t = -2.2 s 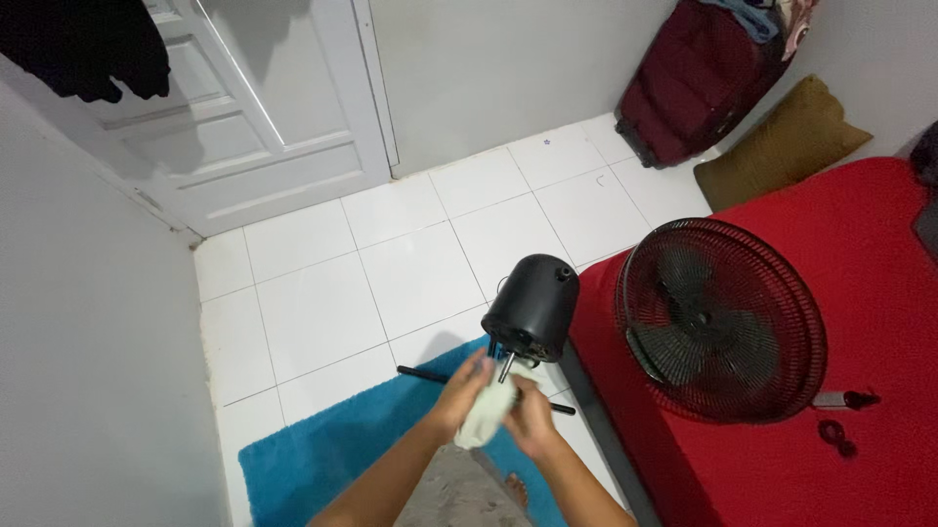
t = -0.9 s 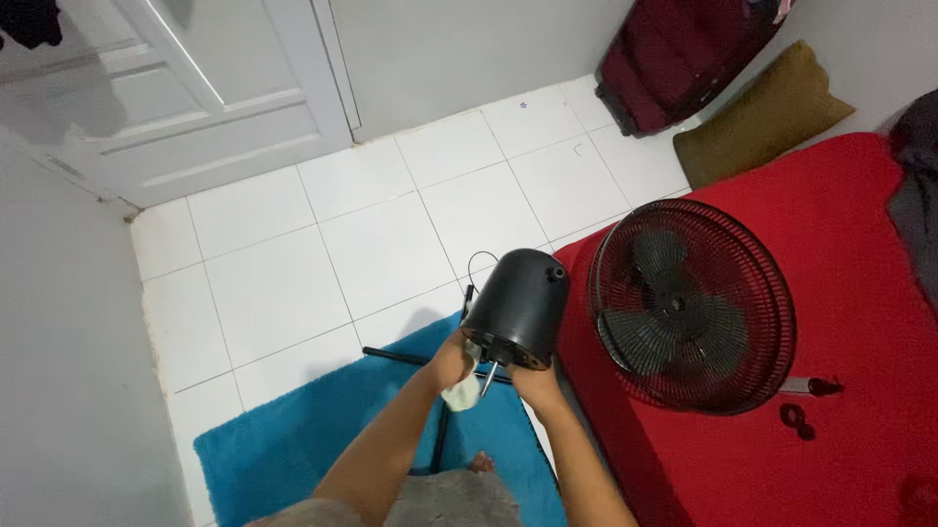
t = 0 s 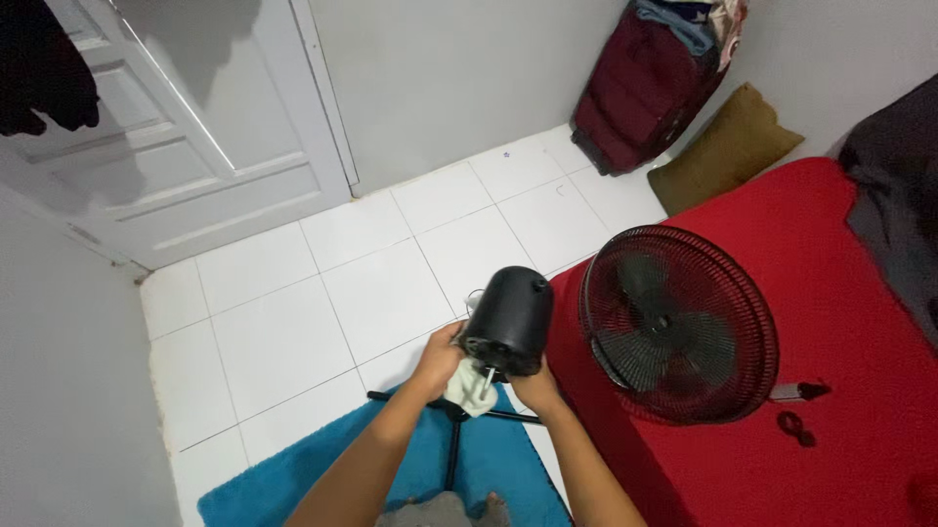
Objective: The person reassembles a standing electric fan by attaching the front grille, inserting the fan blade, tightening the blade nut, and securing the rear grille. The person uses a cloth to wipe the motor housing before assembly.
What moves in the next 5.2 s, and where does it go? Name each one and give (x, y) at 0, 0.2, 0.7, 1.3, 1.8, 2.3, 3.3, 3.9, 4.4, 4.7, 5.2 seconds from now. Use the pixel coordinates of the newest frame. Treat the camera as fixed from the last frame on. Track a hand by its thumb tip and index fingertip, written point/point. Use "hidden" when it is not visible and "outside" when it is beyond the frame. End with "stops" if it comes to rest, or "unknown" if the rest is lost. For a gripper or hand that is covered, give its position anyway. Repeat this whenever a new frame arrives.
pale green cloth: (469, 386) (446, 333) (515, 286) (487, 259) (619, 328) (584, 306) (540, 336) (500, 270) (541, 355) (527, 342) (517, 369)
black fan motor on stand: (509, 319) (490, 324) (528, 355) (585, 450) (585, 450) (585, 450) (597, 342) (645, 339) (633, 326) stops
left hand: (471, 350)/(480, 328) (442, 341)/(452, 306) (472, 327)/(513, 291) (489, 287)/(481, 240) (580, 321)/(570, 276) (525, 313)/(545, 311) (506, 314)/(480, 270) (531, 345)/(492, 285) (523, 332)/(485, 275) stops
right hand: (506, 368)/(512, 350) (488, 363)/(503, 333) (503, 369)/(507, 349) (559, 323)/(590, 281) (624, 339)/(623, 277) (561, 321)/(586, 285) (523, 345)/(536, 319) (508, 270)/(504, 278) (524, 361)/(535, 344) (521, 347)/(522, 338) (514, 365)/(513, 361)

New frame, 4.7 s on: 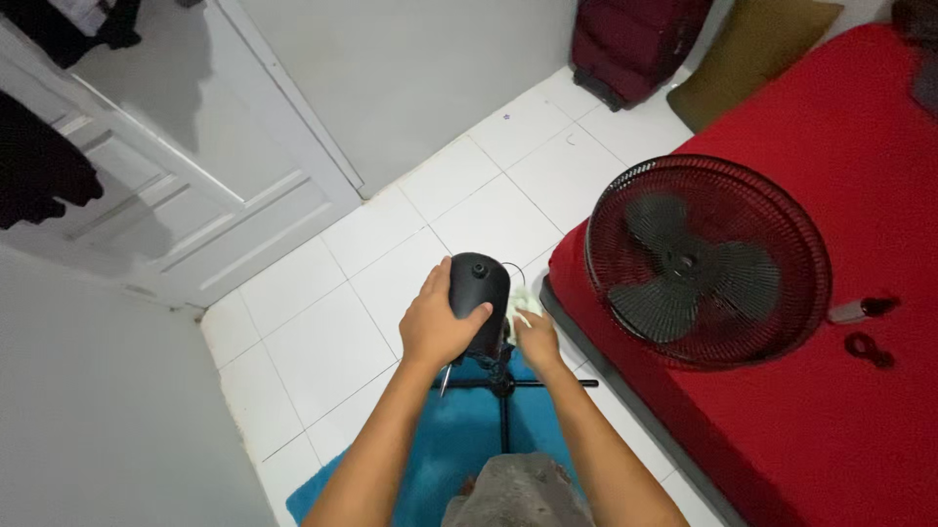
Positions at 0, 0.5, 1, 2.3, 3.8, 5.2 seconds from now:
pale green cloth: (522, 309) (521, 338) (518, 303) (535, 302) (488, 243) (460, 245)
black fan motor on stand: (478, 302) (476, 296) (449, 310) (275, 330) (280, 402) (219, 342)
right hand: (516, 315)/(517, 306) (515, 334)/(517, 330) (513, 308)/(503, 310) (522, 301)/(508, 304) (477, 249)/(488, 232) (468, 250)/(466, 254)

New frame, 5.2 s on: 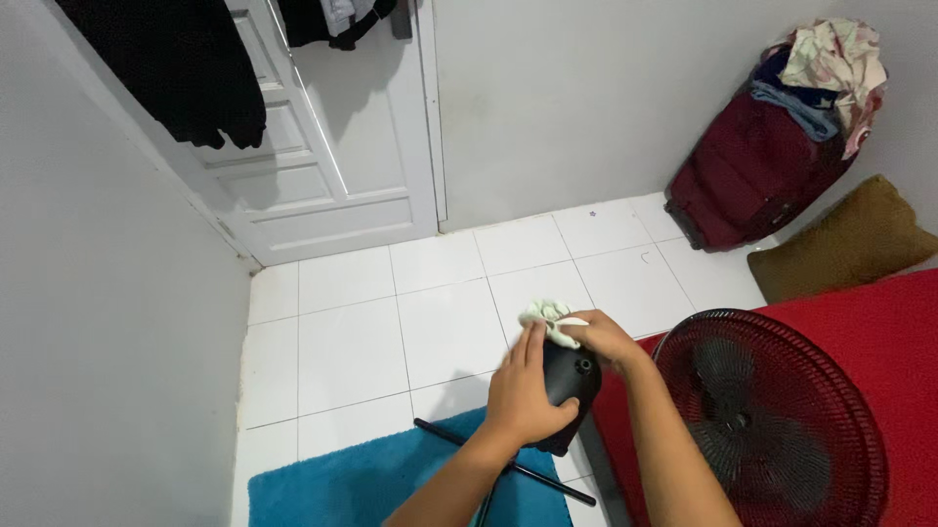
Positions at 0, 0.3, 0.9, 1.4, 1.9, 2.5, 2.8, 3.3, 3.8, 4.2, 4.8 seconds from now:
pale green cloth: (553, 322) (547, 355) (577, 331) (600, 409) (591, 404) (517, 356) (498, 442) (529, 369) (604, 422) (625, 405) (607, 348)
black fan motor on stand: (569, 384) (579, 393) (572, 384) (565, 372) (552, 376) (571, 383) (586, 406) (515, 423) (547, 394) stops
left hand: (573, 402)/(542, 324) (582, 403)/(542, 315) (576, 403)/(540, 316) (569, 384)/(541, 329) (548, 357)/(535, 325) (466, 328)/(481, 326) (422, 345)/(437, 340) (464, 354)/(479, 345) (546, 408)/(534, 356) (544, 419)/(532, 344) (542, 428)/(524, 348)
right hand: (560, 330)/(553, 331) (539, 357)/(532, 339) (592, 349)/(578, 352) (580, 420)/(595, 404) (576, 415)/(588, 396) (499, 386)/(509, 371) (485, 412)/(494, 400) (534, 397)/(541, 382) (586, 443)/(591, 435) (605, 422)/(609, 407) (622, 347)/(610, 353)

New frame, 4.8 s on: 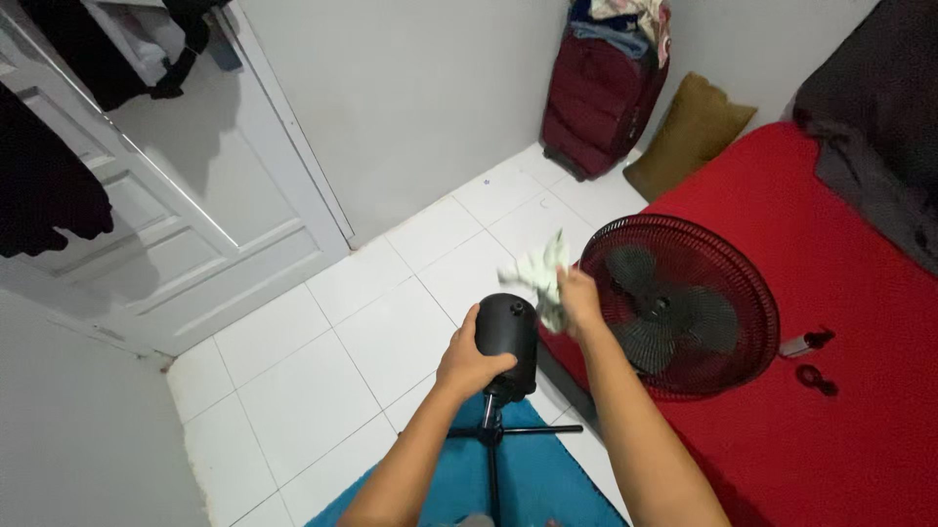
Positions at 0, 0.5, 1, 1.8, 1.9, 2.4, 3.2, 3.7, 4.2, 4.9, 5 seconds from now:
pale green cloth: (539, 278) (556, 308) (695, 341) (812, 395) (806, 394) stops
black fan motor on stand: (506, 341) (513, 342) (520, 322) stops
black rear fan grille: (676, 306) (676, 306) (676, 306) (685, 294) (681, 298) (668, 312) (677, 250) (613, 213) (482, 318) (495, 370) (495, 367)
left hand: (510, 362)/(470, 304) (513, 362)/(480, 303) (587, 336)/(580, 285) (749, 375)/(742, 343) (742, 376)/(734, 345) (661, 374)/(639, 342) (635, 327)/(590, 291) (489, 338)/(435, 321) (363, 463)/(354, 454) (441, 423)/(402, 423) (465, 407)/(446, 399)
right hand: (552, 273)/(545, 283) (556, 310)/(559, 319) (710, 344)/(698, 341) (805, 407)/(803, 399) (790, 395)/(798, 392) (734, 381)/(725, 381) (753, 356)/(748, 348) (742, 364)/(733, 346) (675, 377)/(665, 353) (657, 402)/(650, 386) (659, 409)/(654, 398)

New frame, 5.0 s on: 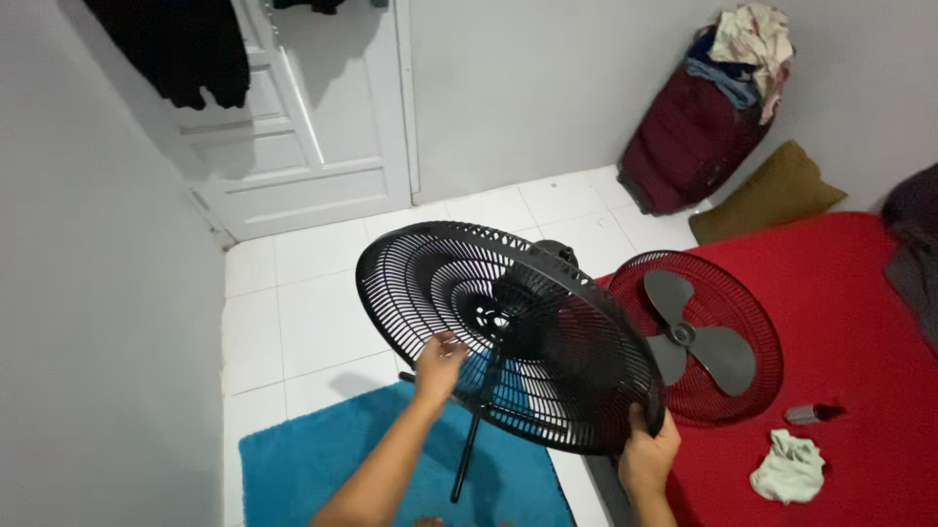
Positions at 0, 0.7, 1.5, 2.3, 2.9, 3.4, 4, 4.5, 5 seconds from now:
black rear fan grille: (501, 326) (493, 330) (508, 316) (519, 309) stops
left hand: (464, 346)/(450, 335) (487, 342)/(478, 335) (515, 323)/(505, 308) (522, 321)/(518, 312) (521, 317)/(514, 304) (533, 303)/(519, 299) (530, 304)/(518, 302) stops
right hand: (634, 402)/(634, 394) (622, 421)/(625, 413) (638, 385)/(646, 370) (654, 371)/(663, 358) (652, 366)/(659, 363) (624, 383)/(643, 372) (654, 365)/(659, 352) (635, 392)/(642, 389) (630, 393)/(654, 383)

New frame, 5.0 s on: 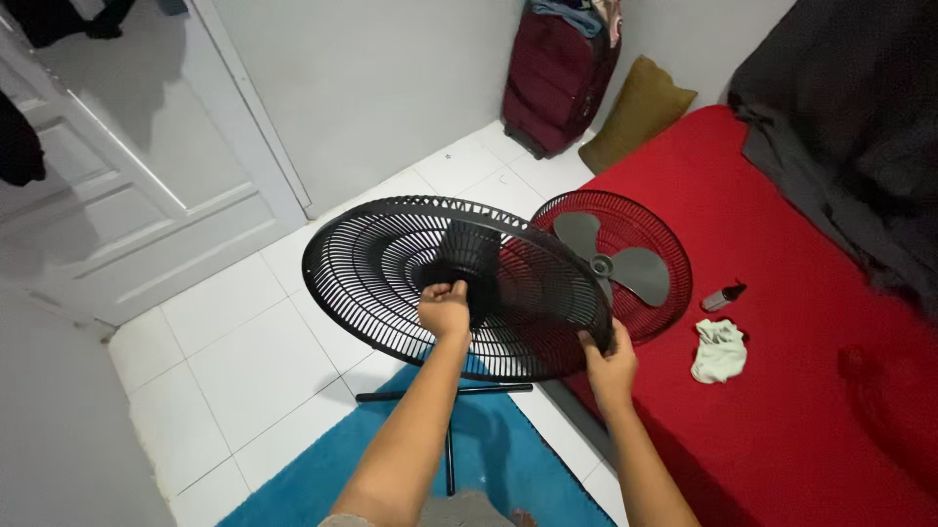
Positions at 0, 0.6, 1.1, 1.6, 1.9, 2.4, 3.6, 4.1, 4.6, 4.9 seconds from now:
black rear fan grille: (457, 287) (454, 291) (447, 300) (408, 369) stops
black plastic locking ring: hidden hidden hidden hidden hidden hidden (731, 333) (751, 315) (741, 253) (684, 281)
left hand: (462, 285)/(451, 289) (460, 289)/(446, 290) (468, 303)/(443, 294) (534, 357)/(502, 335) (692, 412)/(697, 387) (774, 355)/(784, 304) (713, 320)/(702, 294) (709, 319)/(694, 298) (731, 269)/(707, 254) (695, 283)/(662, 258)
right hand: (582, 331)/(599, 315) (578, 342)/(611, 315) (565, 360)/(603, 323) (576, 380)/(611, 324) (672, 394)/(697, 343) (841, 405)/(878, 376) (746, 333)/(740, 331) (754, 314)/(762, 314) (741, 261)/(754, 260) (688, 296)/(705, 288)

